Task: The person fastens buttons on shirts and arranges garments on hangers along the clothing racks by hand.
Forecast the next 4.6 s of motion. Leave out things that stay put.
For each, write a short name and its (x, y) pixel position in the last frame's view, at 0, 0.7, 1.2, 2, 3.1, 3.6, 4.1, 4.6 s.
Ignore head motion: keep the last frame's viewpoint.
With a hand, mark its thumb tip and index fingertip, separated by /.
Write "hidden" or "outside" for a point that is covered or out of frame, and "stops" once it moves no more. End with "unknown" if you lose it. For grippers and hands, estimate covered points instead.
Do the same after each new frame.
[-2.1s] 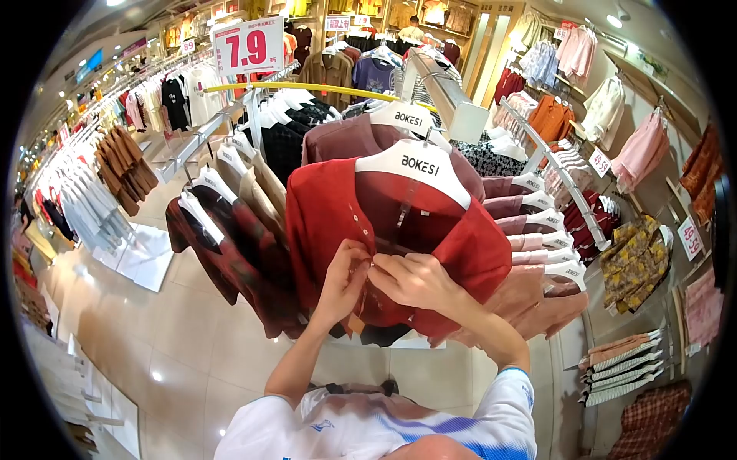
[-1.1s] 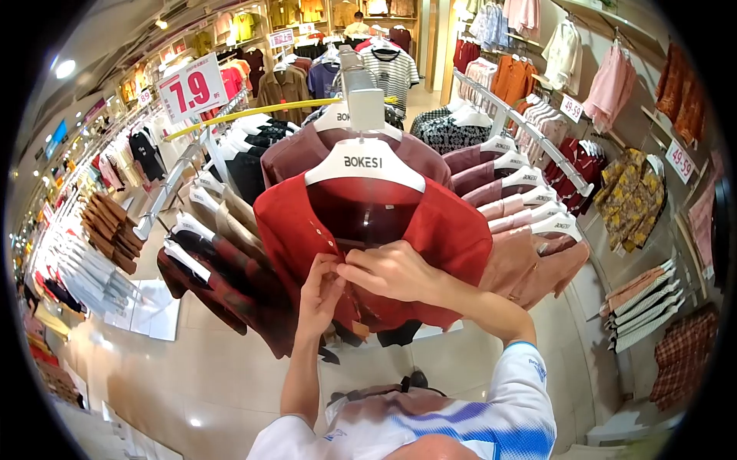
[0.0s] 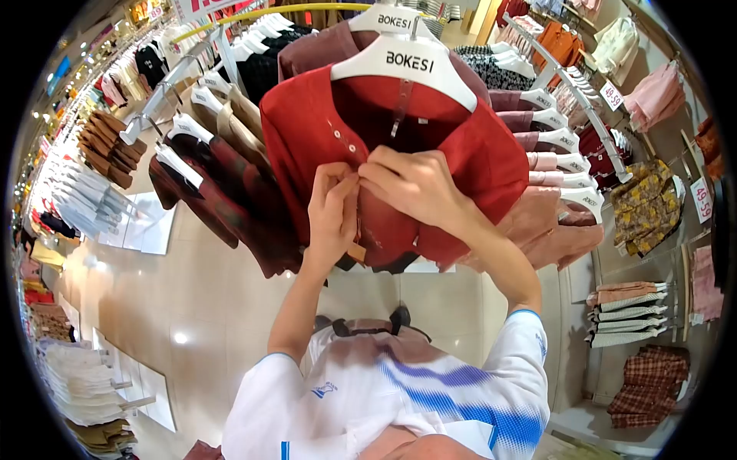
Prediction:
left hand: (356, 182)/(359, 171) (344, 170)/(343, 161) (372, 210)/(346, 189) (328, 207)/(327, 202) (334, 206)/(329, 202) (352, 217)/(349, 210) stops
right hand: (375, 178)/(376, 171) (367, 168)/(366, 157) (368, 166)/(378, 161) (384, 173)/(374, 161) (369, 209)/(366, 202) (365, 215)/(361, 206) (369, 221)/(363, 210) (367, 223)/(366, 218)

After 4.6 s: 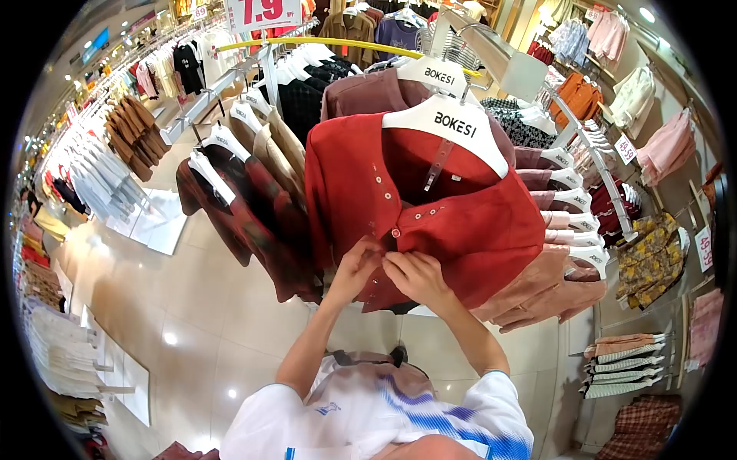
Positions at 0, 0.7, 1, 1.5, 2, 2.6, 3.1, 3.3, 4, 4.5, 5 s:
left hand: (378, 258)/(380, 251) (383, 261)/(386, 254) (386, 259)/(387, 251) (379, 254)/(377, 247) (381, 256)/(382, 251) (385, 263)/(390, 258) (378, 253)/(379, 250) (371, 236)/(373, 236) (372, 243)/(370, 245) (376, 246)/(367, 241) (391, 261)/(384, 261)
right hand: (392, 266)/(392, 261) (395, 263)/(393, 254) (394, 256)/(397, 247) (387, 254)/(397, 249) (391, 255)/(392, 246) (396, 263)/(396, 259) (391, 261)/(398, 252) (384, 283)/(391, 267) (375, 268)/(386, 255) (396, 264)/(397, 256) (416, 259)/(417, 256)

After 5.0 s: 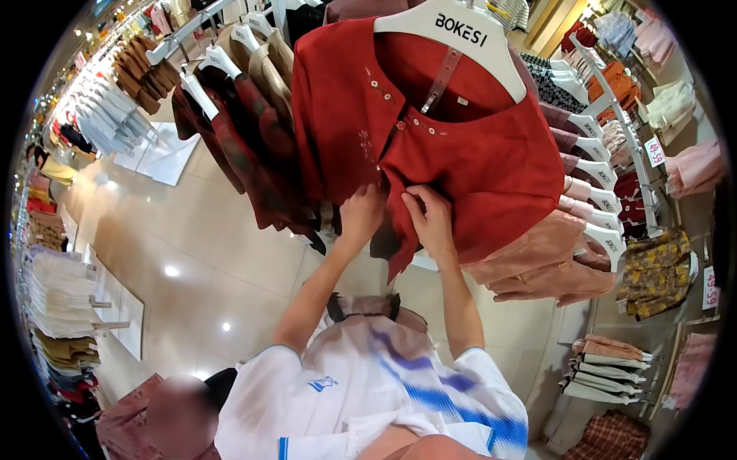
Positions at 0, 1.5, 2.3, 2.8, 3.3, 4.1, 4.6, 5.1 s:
left hand: (382, 195)/(374, 194) (343, 185)/(342, 183) (320, 200)/(318, 199) (335, 200)/(328, 200) (335, 196)/(326, 197) (357, 203)/(351, 198) (343, 207)/(341, 203) (345, 209)/(343, 203)
right hand: (406, 195)/(409, 191) (399, 217)/(399, 207) (367, 212)/(370, 203) (361, 193)/(366, 182) (358, 177)/(363, 173) (362, 211)/(364, 204) (355, 211)/(359, 205) (354, 215)/(360, 208)

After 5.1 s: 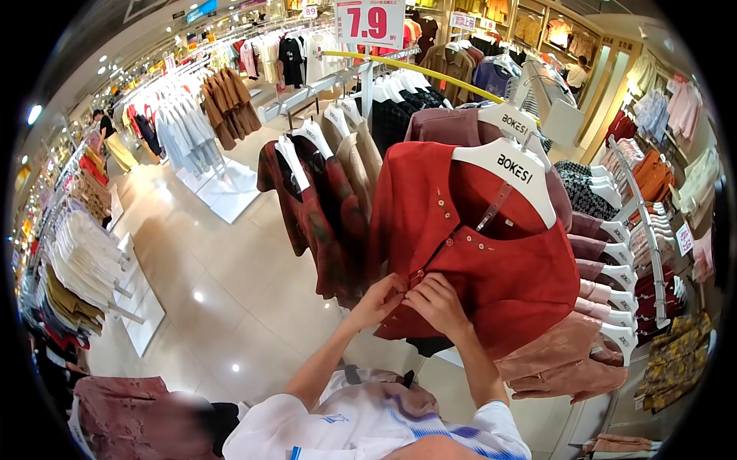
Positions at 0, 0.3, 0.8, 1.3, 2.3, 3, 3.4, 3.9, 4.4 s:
left hand: (401, 295)/(401, 290) (402, 296)/(406, 292) (404, 299)/(410, 294) (402, 301)/(410, 298) (407, 296)/(407, 291) (404, 295)/(405, 285) (404, 302)/(403, 288) (397, 299)/(394, 296) (377, 277)/(374, 278)
right hand: (409, 302)/(415, 297) (410, 303)/(417, 300) (409, 300)/(419, 294) (409, 301)/(419, 294) (411, 291)/(420, 289) (420, 286)/(419, 280) (421, 291)/(421, 288) (431, 276)/(431, 272) (410, 329)/(412, 316)

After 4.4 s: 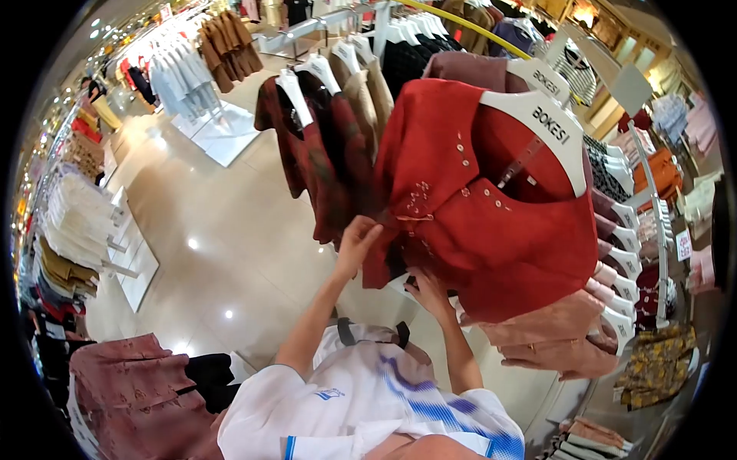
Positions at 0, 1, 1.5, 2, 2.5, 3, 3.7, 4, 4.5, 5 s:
left hand: (380, 225)/(377, 226) (381, 241)/(379, 237) (397, 262)/(397, 257) (397, 259)/(399, 256) (403, 264)/(404, 262) (402, 260)/(404, 255) (400, 258)/(406, 251) (398, 258)/(402, 247) (404, 264)/(400, 260) (393, 246)/(390, 249)
right hand: (410, 283)/(414, 269) (406, 266)/(408, 261) (408, 263)/(410, 258) (407, 265)/(408, 261) (411, 263)/(414, 257) (409, 258)/(413, 257) (410, 254)/(414, 250) (410, 254)/(414, 251) (422, 247)/(425, 246) (430, 236)/(432, 235)

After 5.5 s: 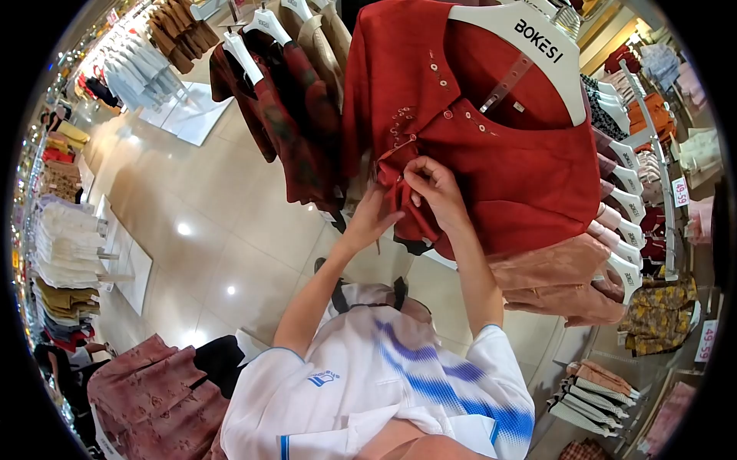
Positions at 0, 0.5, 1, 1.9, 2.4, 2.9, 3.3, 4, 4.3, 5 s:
left hand: (399, 207)/(392, 191) (377, 198)/(379, 192) (381, 195)/(384, 194) (365, 211)/(367, 207) (375, 220)/(373, 216) (380, 225)/(381, 219) (375, 221)/(373, 219) (381, 227)/(380, 218) (380, 226)/(377, 218) (387, 230)/(386, 223)
right hand: (408, 172)/(408, 172) (429, 169)/(439, 161) (398, 209)/(402, 193) (404, 219)/(403, 212) (394, 228)/(397, 224) (394, 223)/(395, 216) (386, 228)/(387, 224) (393, 231)/(394, 226) stops

